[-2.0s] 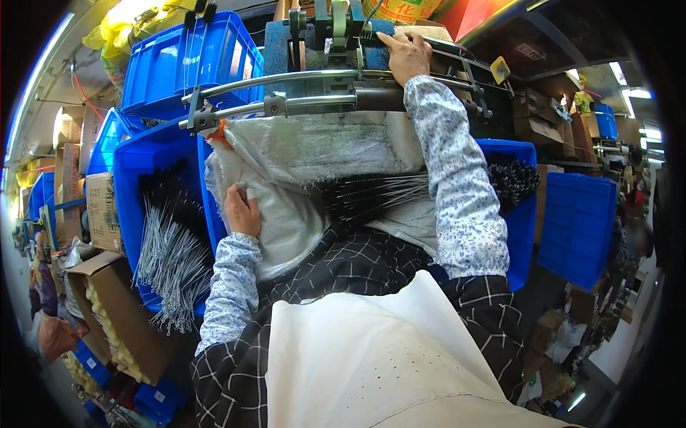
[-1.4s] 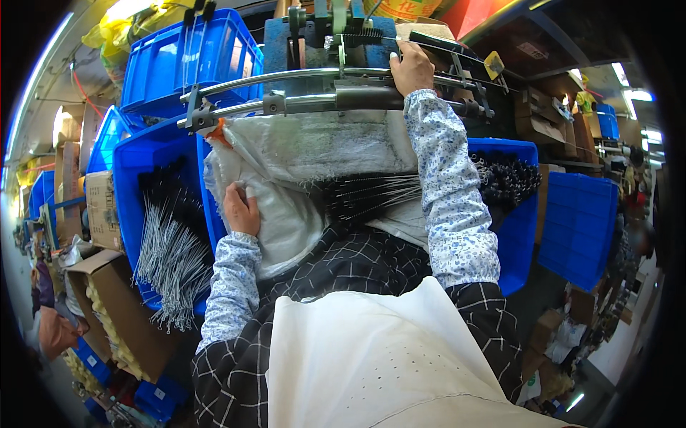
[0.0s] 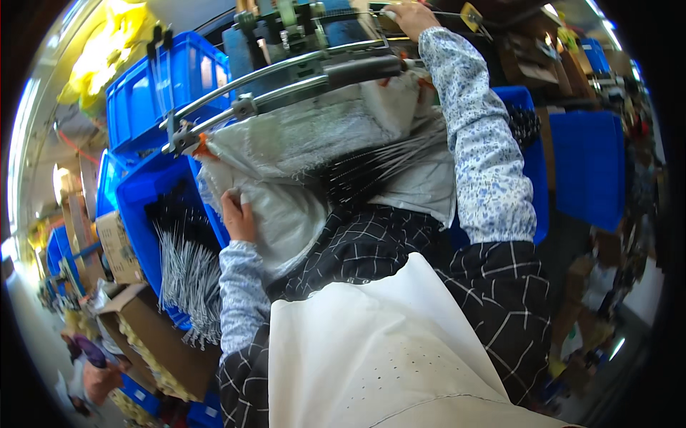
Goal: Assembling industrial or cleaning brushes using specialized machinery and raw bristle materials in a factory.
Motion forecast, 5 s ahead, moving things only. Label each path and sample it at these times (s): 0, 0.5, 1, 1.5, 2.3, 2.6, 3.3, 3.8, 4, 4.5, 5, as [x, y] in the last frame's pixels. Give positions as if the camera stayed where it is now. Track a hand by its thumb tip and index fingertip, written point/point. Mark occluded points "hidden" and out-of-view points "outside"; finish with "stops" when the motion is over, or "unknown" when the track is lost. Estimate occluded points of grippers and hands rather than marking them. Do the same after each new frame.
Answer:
bundle of trimmed black brushes: [381, 164] [387, 158] [376, 150] [406, 192] [519, 194] [515, 156] [503, 144] [518, 168] stops
left hand: [244, 198]/[235, 189] [306, 185]/[301, 169] [330, 199]/[328, 186] [305, 201]/[302, 189] [317, 193]/[317, 181] [326, 194]/[324, 183] [343, 193]/[341, 185] [319, 205]/[316, 194] [320, 211]/[317, 198] [303, 212]/[300, 199] [290, 210]/[289, 202]
right hand: [397, 11]/[397, 8] [413, 164]/[415, 125] [407, 161]/[399, 138] [427, 192]/[425, 180] [501, 225]/[512, 214] [496, 179]/[513, 179] [491, 164]/[511, 172] [484, 196]/[494, 190] [445, 208]/[457, 188] [382, 220]/[384, 200] [383, 201]/[384, 190]

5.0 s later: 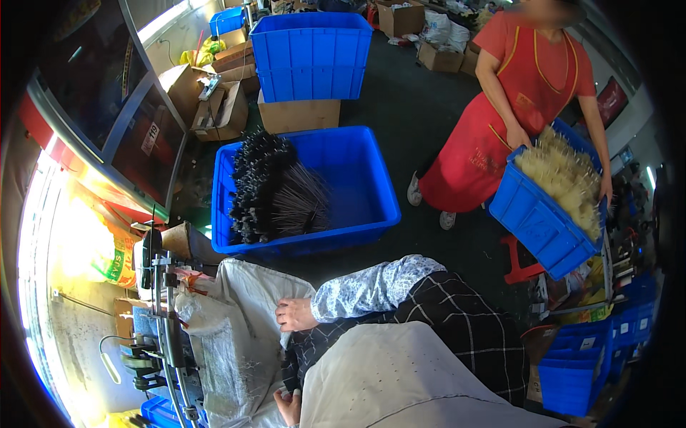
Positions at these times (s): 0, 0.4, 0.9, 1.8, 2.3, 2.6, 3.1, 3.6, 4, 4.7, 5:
white woven sack: [244, 334] [244, 334] [239, 351] [247, 354] [248, 345] [244, 355] [251, 352] [255, 348] stops
left hand: [298, 392]/[293, 389] [298, 392]/[296, 391] [295, 394]/[293, 392] [294, 394]/[295, 394] [306, 388]/[294, 386] [309, 410]/[297, 407] outside outside/[312, 423] outside/[314, 418] [328, 421]/[316, 412] [329, 418]/[316, 409]
right hand: [293, 329]/[283, 327] [207, 273]/[208, 263] [201, 283]/[205, 283] [215, 292]/[218, 295] [224, 279]/[226, 280] [224, 284]/[214, 276] [262, 341]/[247, 337] [294, 346]/[292, 339] [295, 347]/[297, 339] stops

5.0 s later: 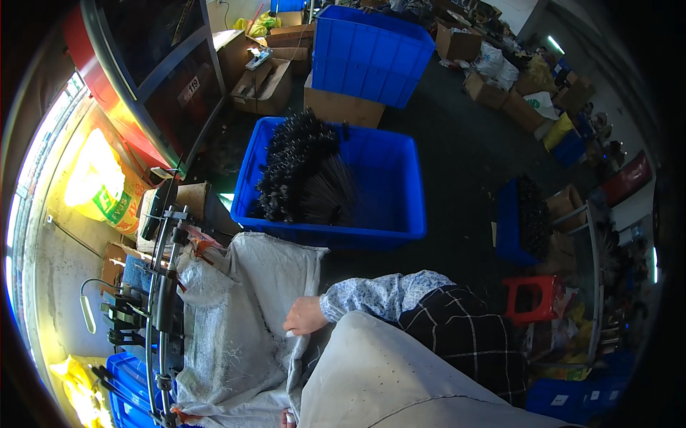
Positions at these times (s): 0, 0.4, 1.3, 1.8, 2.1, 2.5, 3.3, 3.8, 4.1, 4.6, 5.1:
white woven sack: [247, 330] [245, 330] [246, 316] [245, 313] [250, 322] [246, 321] [241, 325] [238, 369] [245, 413] [236, 386] [237, 386]
left hand: [301, 415]/[291, 404] [300, 416]/[291, 406] [281, 379]/[275, 369] [289, 359]/[282, 350] [295, 370]/[287, 363] [284, 382]/[276, 375] [265, 372]/[260, 366] [287, 402]/[281, 402] outside outside outside
right hand: [293, 334]/[297, 327] [294, 332]/[294, 326] [290, 334]/[291, 329] [305, 331]/[297, 327] [320, 324]/[309, 321] [317, 323]/[305, 318] [316, 324]/[304, 322] [307, 310]/[308, 304] [250, 410]/[245, 409] [290, 423]/[286, 421] [291, 422]/[289, 420]

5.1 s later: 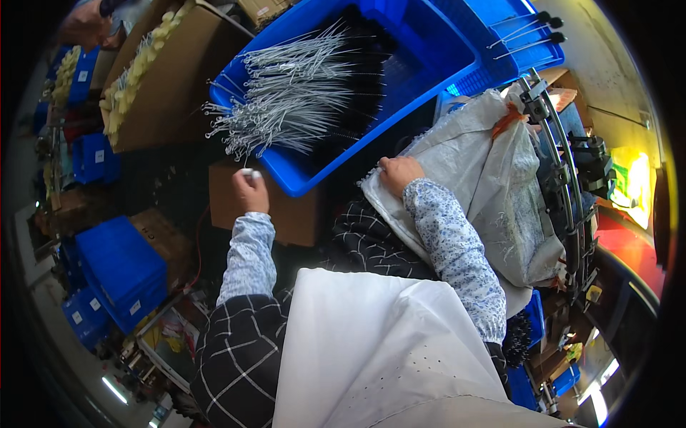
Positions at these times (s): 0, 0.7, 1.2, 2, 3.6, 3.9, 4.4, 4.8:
white woven sack: [472, 182] [486, 164] [491, 150] [496, 155] [494, 151] [495, 148] stops
small bunch of untrimmed black brushes: hidden [332, 44] [325, 51] [355, 34] [362, 10] stops
left hand: [258, 176]/[248, 173] [323, 64]/[302, 29] [312, 56]/[281, 45] [318, 43]/[327, 21] [366, 63]/[367, 53] [266, 32]/[275, 32] [287, 51]/[276, 55] [290, 16]/[269, 34]
right hand: [384, 172]/[385, 168] [376, 171]/[375, 168] [371, 173]/[369, 167] [362, 173]/[360, 165] [368, 170]/[368, 163] [371, 168]/[370, 162] [370, 169]/[370, 163] [366, 173]/[365, 164]

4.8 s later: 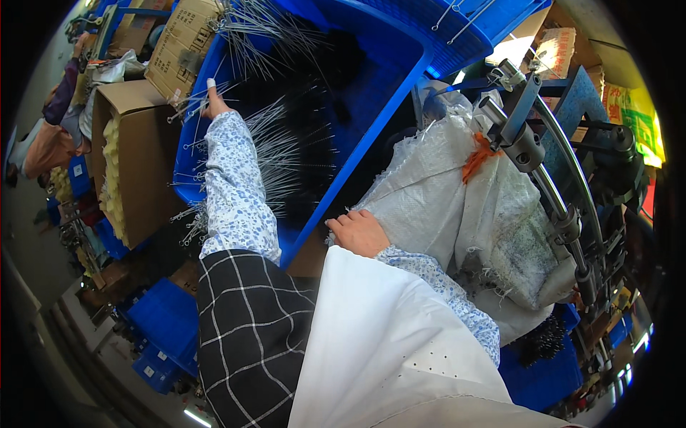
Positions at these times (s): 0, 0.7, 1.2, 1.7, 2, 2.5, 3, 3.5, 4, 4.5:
white woven sack: [463, 203] [457, 199] [458, 207] [475, 212] stops
small bunch of untrimmed black brushes: [270, 37] [270, 34] [271, 55] stops
large bundle of untrimmed black brushes: [273, 128] [273, 128] [271, 130] [278, 136] [271, 144] [277, 149] [299, 143] [345, 114] [342, 115] [322, 133]
left hand: [208, 81]/[204, 102] [231, 43]/[218, 46] [249, 120]/[229, 114] [254, 152]/[241, 129] [247, 172]/[243, 149] [269, 156]/[263, 150] [235, 102]/[244, 120] [237, 94]/[277, 100] [259, 149]/[248, 120] [325, 147]/[325, 114]
right hand: [335, 239]/[333, 227] [327, 244]/[326, 230] [335, 240]/[332, 225] [338, 227]/[329, 209] [293, 183]/[282, 159] [280, 175]/[259, 132] [290, 157]/[275, 132] [339, 134]/[326, 94] [331, 139]/[320, 98] [328, 151]/[328, 101]

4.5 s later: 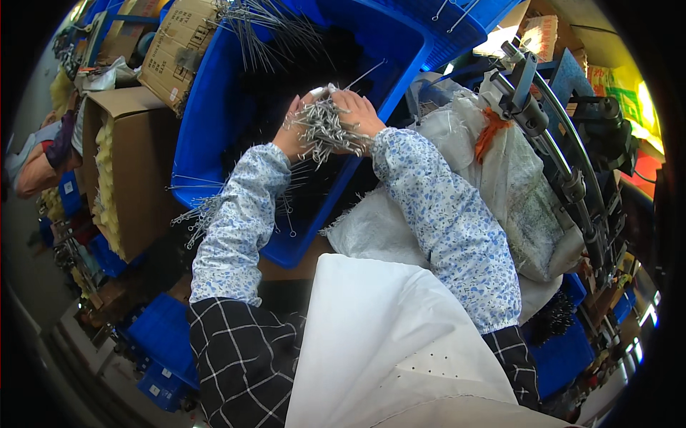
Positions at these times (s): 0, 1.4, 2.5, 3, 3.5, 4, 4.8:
small bunch of untrimmed black brushes: [277, 37] [277, 37] [295, 18] [269, 68] stops
large bundle of untrimmed black brushes: [327, 123] [355, 93] [351, 88] [353, 100] [358, 101] [360, 106] [351, 114]
small bunch of untrimmed black brushes: [275, 176] [275, 176] [275, 176] [275, 176] [268, 163] [273, 188] [239, 147]
left hand: [333, 136]/[331, 103] [301, 103]/[326, 55] [276, 1]/[273, 3] [307, 142]/[276, 112] [247, 200]/[236, 173] [258, 223]/[242, 196] [192, 159]/[202, 137]
right hand: [335, 140]/[333, 90] [322, 124]/[351, 74] [326, 119]/[333, 79] [346, 118]/[345, 82] [352, 114]/[353, 80] [355, 116]/[355, 85] [351, 129]/[346, 92]

